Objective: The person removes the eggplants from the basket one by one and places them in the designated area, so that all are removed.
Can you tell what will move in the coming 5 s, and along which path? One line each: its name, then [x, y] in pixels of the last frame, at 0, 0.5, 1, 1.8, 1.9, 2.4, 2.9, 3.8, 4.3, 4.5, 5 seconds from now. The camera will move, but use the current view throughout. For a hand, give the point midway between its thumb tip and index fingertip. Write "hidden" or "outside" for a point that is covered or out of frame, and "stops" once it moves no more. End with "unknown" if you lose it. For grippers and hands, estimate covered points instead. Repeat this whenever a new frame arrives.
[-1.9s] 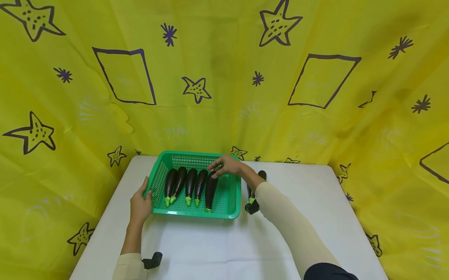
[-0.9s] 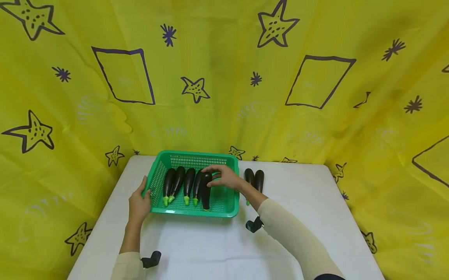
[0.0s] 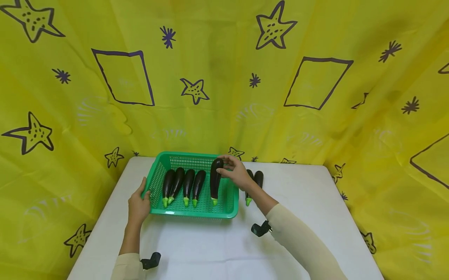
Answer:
dark purple eggplant with green stem: [215, 180] [226, 176] [242, 176] [263, 181] [265, 182] [270, 186] [268, 186] [268, 187] [267, 187] [268, 187] [270, 188]
right hand: [221, 164] [232, 158] [248, 158] [271, 168] [273, 169] [278, 174] [275, 176] [276, 177] stops

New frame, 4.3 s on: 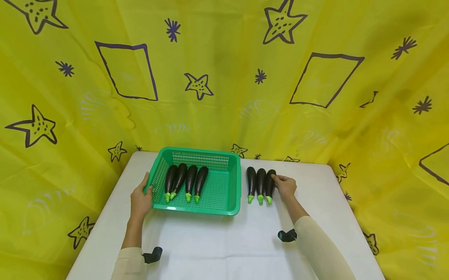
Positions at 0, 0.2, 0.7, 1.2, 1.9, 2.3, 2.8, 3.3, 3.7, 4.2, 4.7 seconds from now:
right hand: [278, 176] [279, 176] [282, 177] [280, 177] [280, 178] [279, 180] [279, 180] [284, 178] [278, 170] [261, 172] [247, 170]

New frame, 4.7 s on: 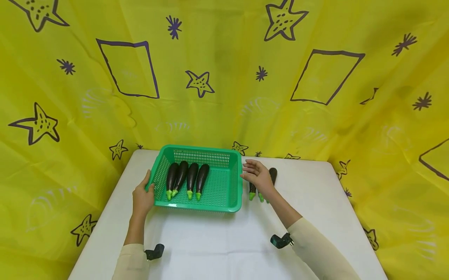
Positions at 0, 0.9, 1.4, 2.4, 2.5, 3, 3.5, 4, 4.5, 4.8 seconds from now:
right hand: [248, 168] [219, 165] [213, 164] [210, 168] [210, 169] [208, 172] [207, 171] [206, 171] stops

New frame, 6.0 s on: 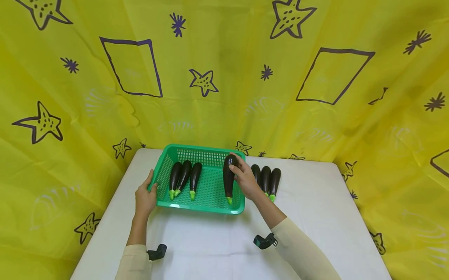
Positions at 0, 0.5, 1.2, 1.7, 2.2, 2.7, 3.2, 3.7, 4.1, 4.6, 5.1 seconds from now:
dark purple eggplant with green stem: [229, 178] [240, 181] [260, 185] [272, 190] [279, 195] [284, 195] [285, 192] [285, 190] stops
right hand: [234, 159] [246, 162] [266, 168] [279, 173] [288, 177] [294, 177] [294, 177] [292, 175] [294, 175] [294, 178] [291, 175]

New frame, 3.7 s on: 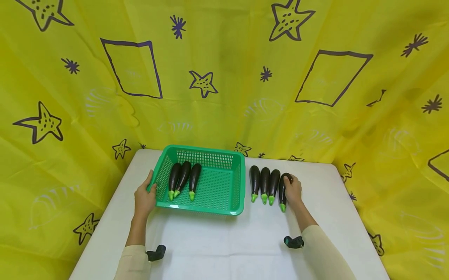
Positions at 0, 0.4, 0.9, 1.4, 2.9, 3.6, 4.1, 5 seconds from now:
right hand: [291, 176] [293, 176] [293, 179] [290, 176] [296, 180] [286, 174] [274, 171] [252, 171]

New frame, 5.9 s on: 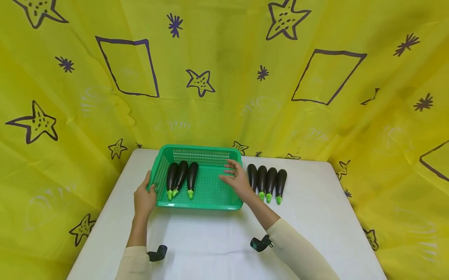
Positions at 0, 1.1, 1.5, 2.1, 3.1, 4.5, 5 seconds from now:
right hand: [227, 167] [207, 170] [202, 168] [199, 170] [196, 174] [197, 168] [199, 166]

